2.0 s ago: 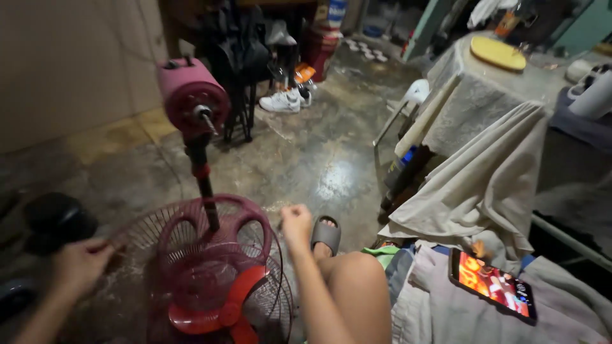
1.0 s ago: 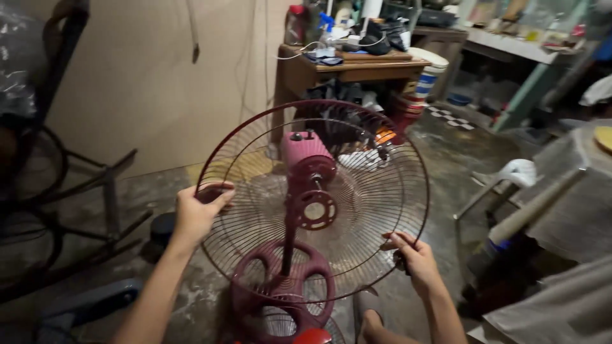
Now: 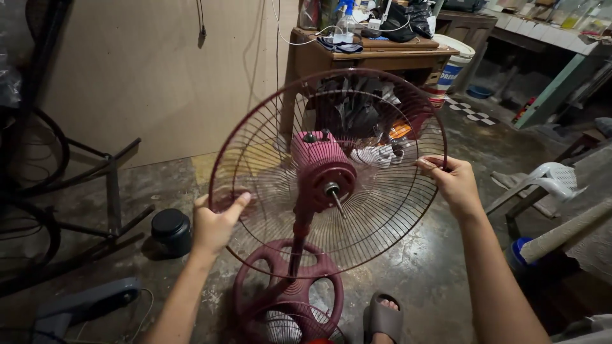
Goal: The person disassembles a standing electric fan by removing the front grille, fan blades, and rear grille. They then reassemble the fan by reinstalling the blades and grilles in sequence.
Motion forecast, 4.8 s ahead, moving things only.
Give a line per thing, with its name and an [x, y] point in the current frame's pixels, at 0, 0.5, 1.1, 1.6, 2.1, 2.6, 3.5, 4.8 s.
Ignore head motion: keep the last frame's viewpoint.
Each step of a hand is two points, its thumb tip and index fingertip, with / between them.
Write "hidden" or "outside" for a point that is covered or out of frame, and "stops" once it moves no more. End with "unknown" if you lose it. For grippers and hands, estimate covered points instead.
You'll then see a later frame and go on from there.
left hand: [245, 197]/[244, 194] [248, 196]/[244, 191] [252, 186]/[245, 184] [249, 190]/[241, 186] [251, 193]/[243, 192] [245, 192]/[237, 190] [250, 189]/[244, 183] [252, 197]/[244, 196]
right hand: [424, 162]/[419, 158] [421, 161]/[418, 156] [422, 163]/[420, 159] [425, 163]/[424, 158] [423, 155]/[421, 152] [418, 150]/[418, 147] [425, 161]/[424, 159] [412, 153]/[412, 152]

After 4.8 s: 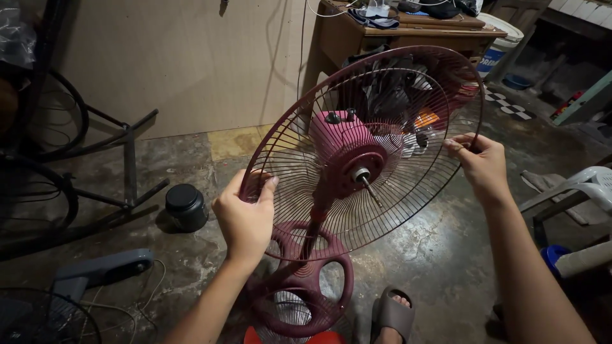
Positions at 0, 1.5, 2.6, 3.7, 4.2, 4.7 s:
maroon wire rear fan grille: [361, 159] [352, 163] [369, 161] [355, 159] [360, 158] [347, 161]
black plastic locking nut: hidden hidden hidden [365, 214] [364, 204] [373, 205]
left hand: [274, 178]/[265, 177] [260, 175]/[254, 165] [246, 177]/[247, 162] [253, 170]/[229, 136] [342, 199]/[365, 171] [348, 201]/[368, 166]
right hand: [449, 143]/[449, 141] [425, 210]/[419, 221] [311, 237]/[320, 234] [339, 201]/[369, 175] [343, 197]/[369, 177] [351, 198]/[374, 170]

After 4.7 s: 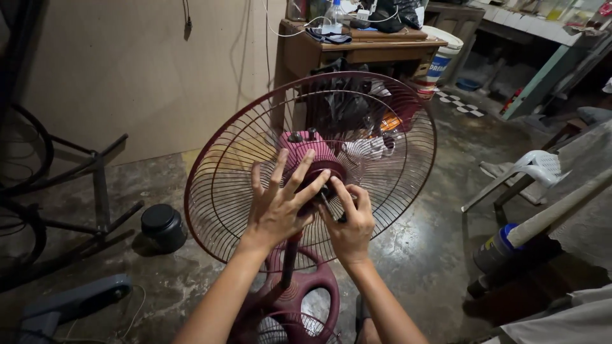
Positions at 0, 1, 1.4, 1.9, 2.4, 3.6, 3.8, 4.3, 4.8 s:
maroon wire rear fan grille: [312, 170] [305, 174] [303, 175] [310, 177] [314, 177] [308, 176] [300, 175] stops
black plastic locking nut: [338, 207] [349, 272] [343, 252] [344, 249] [335, 207] [325, 198] stops
left hand: [318, 207]/[329, 173] [314, 217]/[328, 177] [316, 216]/[328, 177] [317, 213]/[330, 176] [318, 213]/[330, 176] [313, 207]/[328, 172] [315, 211]/[327, 173] [315, 211]/[328, 172] [306, 195]/[327, 170]
right hand: [319, 203]/[336, 176] [364, 257]/[344, 261] [365, 250]/[343, 250] [364, 252]/[347, 246] [325, 220]/[346, 203] [313, 214]/[336, 185] [314, 200]/[334, 183] [313, 195]/[331, 185] [308, 207]/[331, 183]

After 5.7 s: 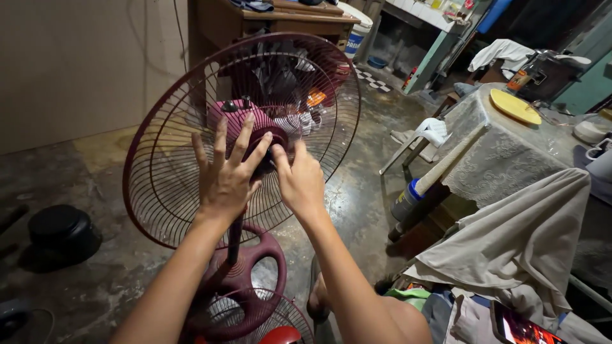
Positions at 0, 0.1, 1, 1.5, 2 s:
right hand: [274, 147]/[286, 155] [264, 160]/[279, 146] [270, 147]/[288, 155] [264, 154]/[286, 153] [263, 161]/[282, 147]

